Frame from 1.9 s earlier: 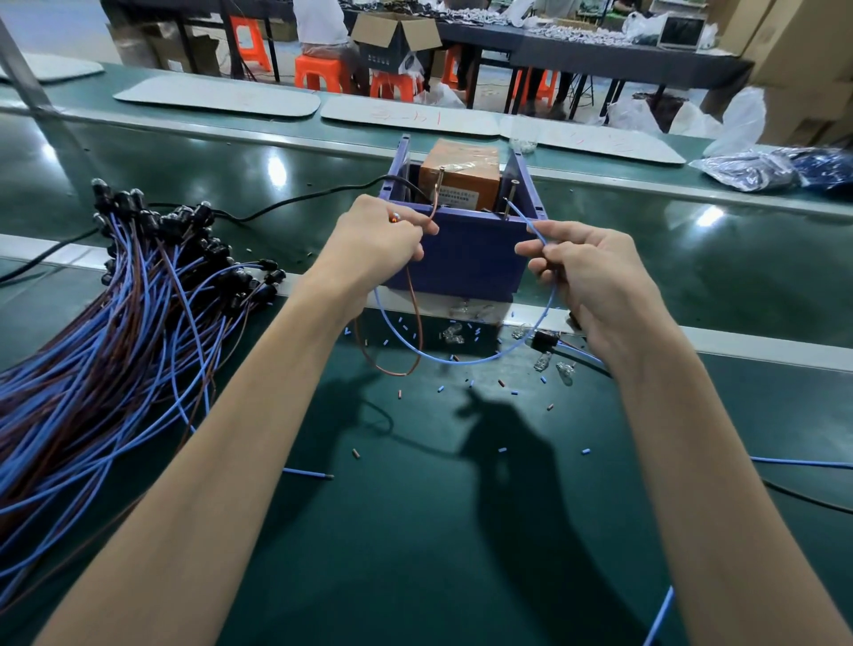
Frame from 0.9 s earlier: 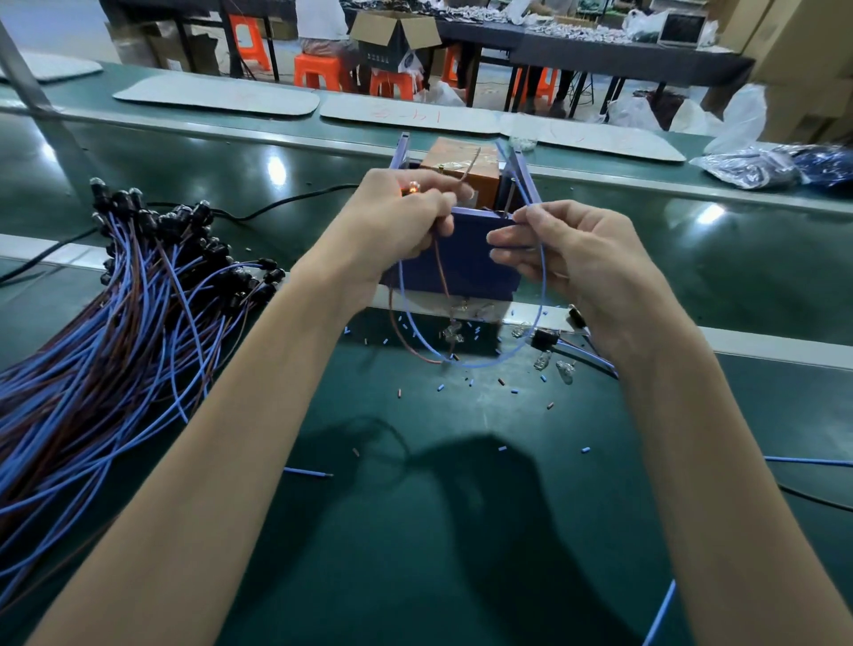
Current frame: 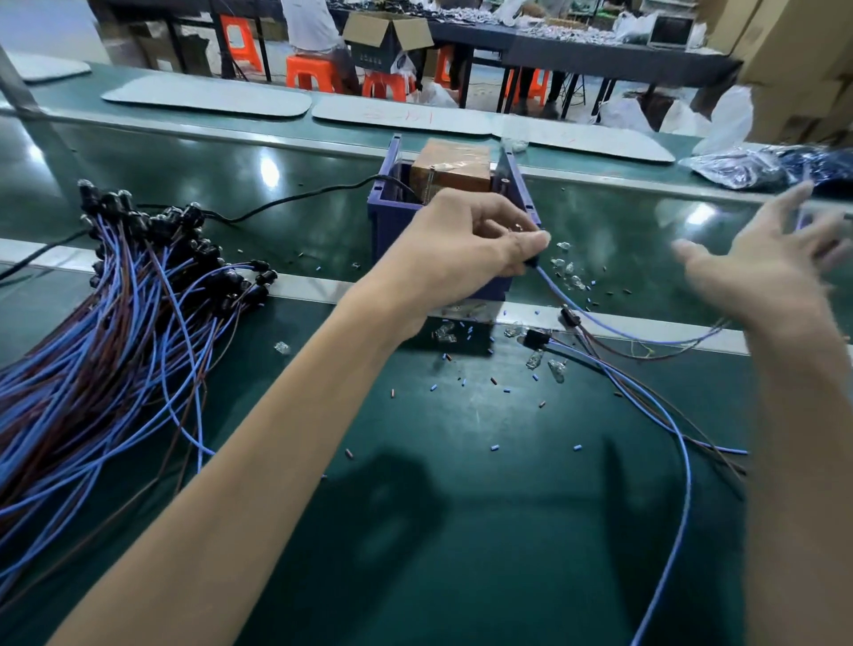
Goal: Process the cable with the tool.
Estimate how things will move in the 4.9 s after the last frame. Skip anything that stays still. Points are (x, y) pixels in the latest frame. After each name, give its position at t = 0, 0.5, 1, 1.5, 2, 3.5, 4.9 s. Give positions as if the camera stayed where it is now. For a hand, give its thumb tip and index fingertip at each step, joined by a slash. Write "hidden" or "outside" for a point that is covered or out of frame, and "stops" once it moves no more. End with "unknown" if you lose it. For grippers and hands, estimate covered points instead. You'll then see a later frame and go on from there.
blue and brown cable with bulb socket: hidden (657, 330) (673, 367) (722, 400) (738, 409) stops
blue and brown cable with bulb socket: hidden hidden hidden hidden (193, 397) (461, 216) (525, 389)
blue and brown cable with bulb socket: (686, 466) (686, 466) (660, 453) (670, 446) (650, 488) stops
left hand: (542, 241)/(539, 245) (526, 241)/(525, 227) (407, 322)/(387, 306) (288, 280)/(286, 252) (255, 284)/(268, 266) (433, 177)/(451, 185) (531, 234)/(539, 232)
right hand: (672, 236)/(786, 190) (570, 277)/(580, 305) (575, 330)/(594, 334) (621, 331)/(644, 332) (571, 285)/(584, 285) (594, 158)/(503, 213) (512, 224)/(513, 252)

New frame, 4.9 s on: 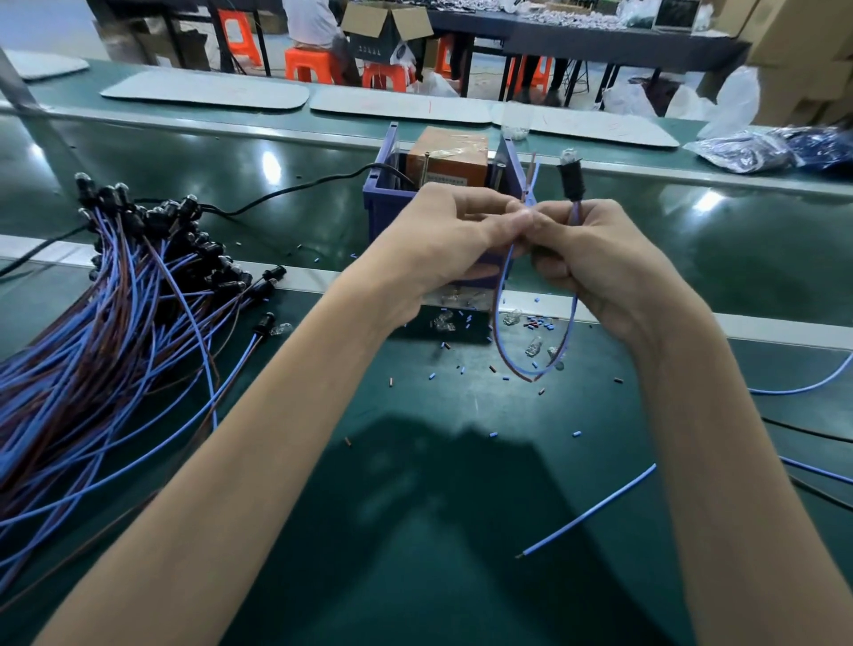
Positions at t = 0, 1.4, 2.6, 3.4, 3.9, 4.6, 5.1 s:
blue and brown cable with bulb socket: (522, 374) (516, 302) (513, 318) (513, 317) (516, 316) (633, 258) (768, 308)
left hand: (527, 217)/(535, 216) (364, 176)/(361, 125) (362, 235)/(406, 196) (360, 229)/(411, 194) (361, 228)/(409, 194) (466, 346)/(499, 343) (529, 310)/(540, 266)
right hand: (508, 207)/(509, 236) (566, 215)/(546, 195) (551, 241)/(523, 218) (559, 234)/(527, 224) (559, 233)/(523, 224) (700, 159)/(686, 166) (723, 68)/(702, 127)

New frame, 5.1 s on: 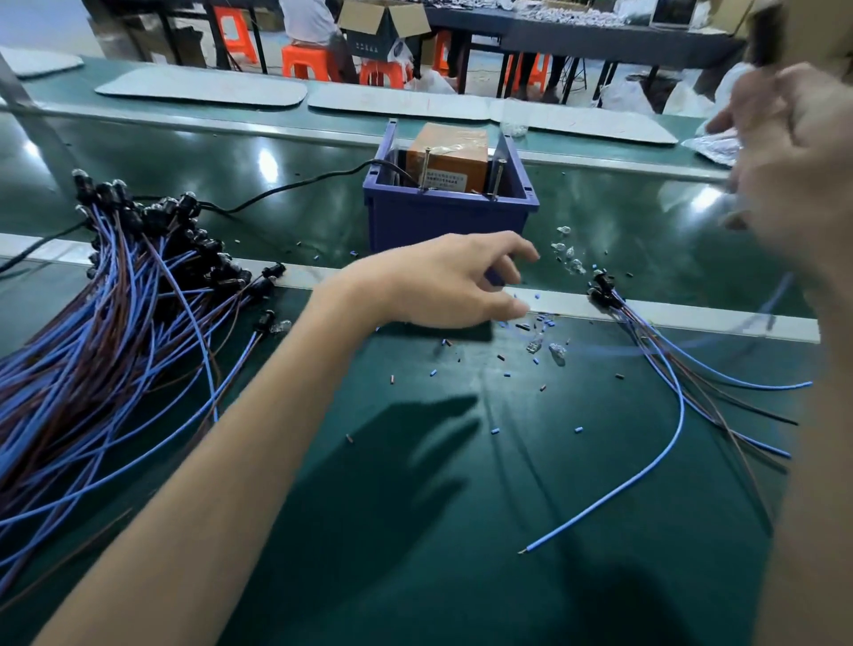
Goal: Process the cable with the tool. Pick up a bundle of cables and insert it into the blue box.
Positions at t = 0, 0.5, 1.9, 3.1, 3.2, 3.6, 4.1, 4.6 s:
blue and brown cable with bulb socket: (773, 300) (748, 290) (627, 410) (627, 410) (627, 410) hidden hidden hidden
blue and brown cable with bulb socket: hidden hidden (232, 387) (377, 302) (401, 277) (448, 216) (470, 331) (476, 365)
left hand: (530, 306)/(541, 262) (556, 355)/(561, 318) (327, 311)/(326, 282) (491, 168)/(479, 169) (505, 164)/(484, 185) (381, 182)/(365, 179) (478, 222)/(490, 250) (460, 266)/(468, 294)
right hand: (726, 61)/(703, 122) (687, 216)/(683, 212) (552, 255)/(545, 259) (448, 223)/(442, 216) (482, 203)/(478, 195) (571, 178)/(551, 180) (513, 192)/(496, 216) (506, 220)/(504, 233)

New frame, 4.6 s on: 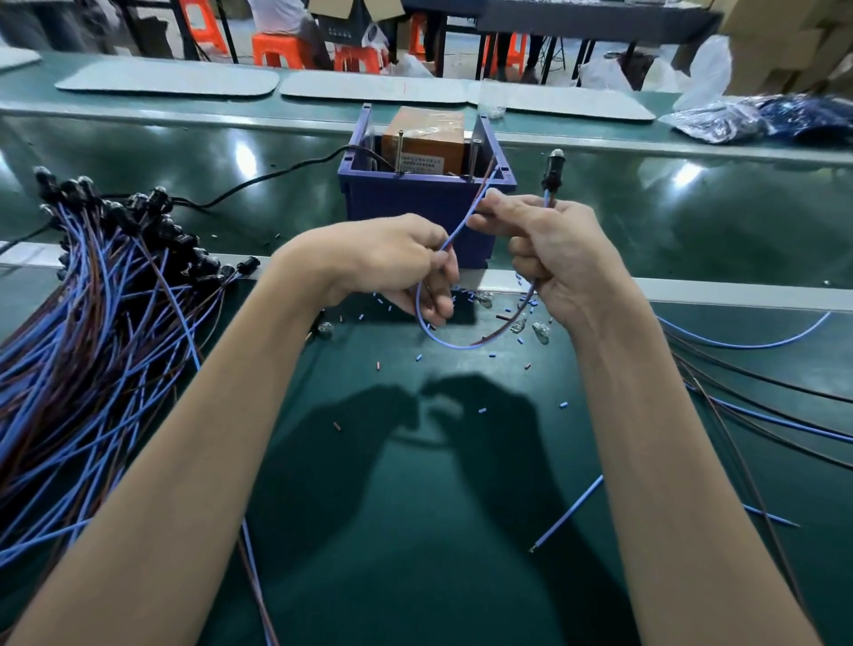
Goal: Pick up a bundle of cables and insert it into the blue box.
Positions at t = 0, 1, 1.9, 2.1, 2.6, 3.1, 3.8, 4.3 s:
blue and brown cable with bulb socket: (460, 346) (457, 375) (462, 343) (459, 335) (462, 325) (478, 304) stops
left hand: (440, 248)/(448, 275) (436, 298)/(432, 327) (437, 248)/(441, 279) (450, 227)/(453, 246) (465, 212)/(460, 224) (418, 183)/(424, 168) (370, 218)/(384, 202) (372, 212)/(395, 195)
right hand: (483, 200)/(481, 212) (491, 203)/(500, 212) (525, 170)/(500, 188) (496, 183)/(481, 202) (473, 190)/(467, 206) (523, 185)/(513, 194) (520, 210)/(507, 195) (518, 212)/(504, 199)

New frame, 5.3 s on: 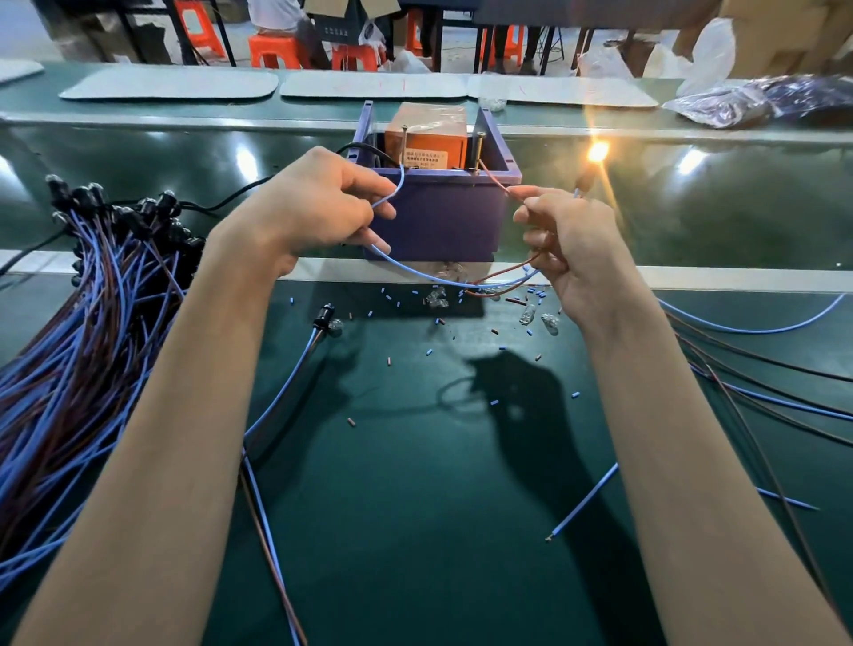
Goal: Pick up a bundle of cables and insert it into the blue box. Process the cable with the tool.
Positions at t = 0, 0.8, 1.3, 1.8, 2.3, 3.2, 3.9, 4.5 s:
blue and brown cable with bulb socket: (482, 285) (476, 335) (704, 271) (705, 338) stops
blue and brown cable with bulb socket: (248, 437) (248, 437) (246, 434) (244, 432) (353, 357) (452, 290) (467, 313) (501, 351)
left hand: (347, 213)/(388, 186) (397, 268)/(412, 268) (560, 382)/(581, 355) (327, 342)/(314, 321) (482, 178)/(453, 181) (382, 245)/(371, 192) (378, 219)/(305, 110) (438, 268)/(449, 259)
right hand: (528, 211)/(510, 194) (541, 210)/(512, 236) (562, 250)/(608, 190) (486, 279)/(462, 272) (439, 231)/(431, 261) (523, 165)/(520, 201) (469, 211)/(471, 253) (490, 201)/(476, 231)

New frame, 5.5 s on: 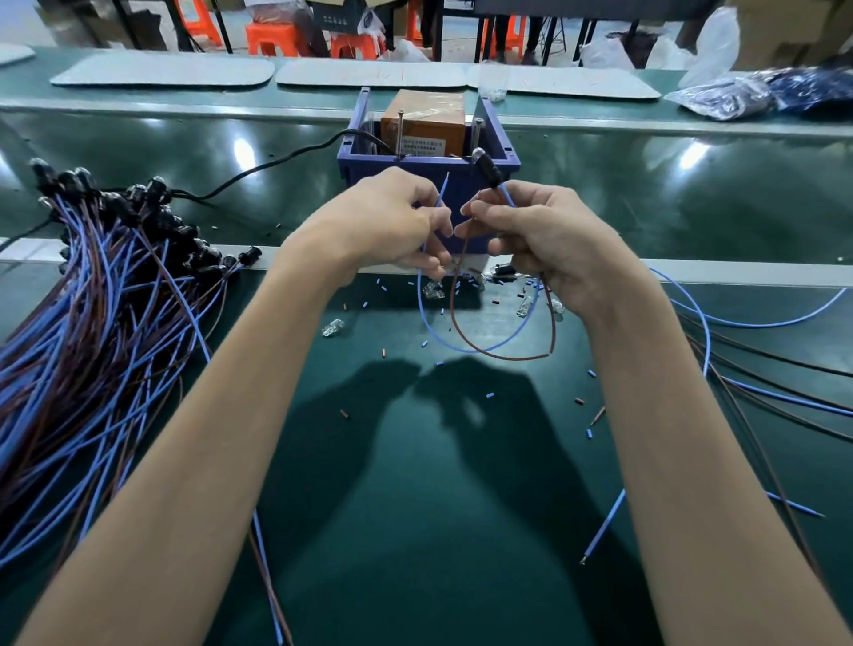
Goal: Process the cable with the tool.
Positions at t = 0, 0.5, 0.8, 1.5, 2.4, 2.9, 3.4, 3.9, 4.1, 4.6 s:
blue and brown cable with bulb socket: (490, 352) (492, 349) (491, 348) (477, 344) (483, 308) (491, 297) (493, 296) (502, 288) stops
left hand: (440, 214)/(447, 235) (455, 211)/(460, 241) (478, 228)/(472, 248) (458, 221)/(456, 228) (373, 186)/(408, 168) (385, 175)/(386, 181) (379, 185)/(385, 167) (373, 187)/(388, 169) stops
right hand: (470, 206)/(471, 207) (471, 201)/(472, 199) (477, 195)/(476, 184) (486, 178)/(492, 181) (504, 175)/(512, 177) (513, 186)/(513, 181) (513, 192)/(504, 180) (522, 203)/(502, 186) (524, 204)/(505, 189) (523, 200)/(508, 192)

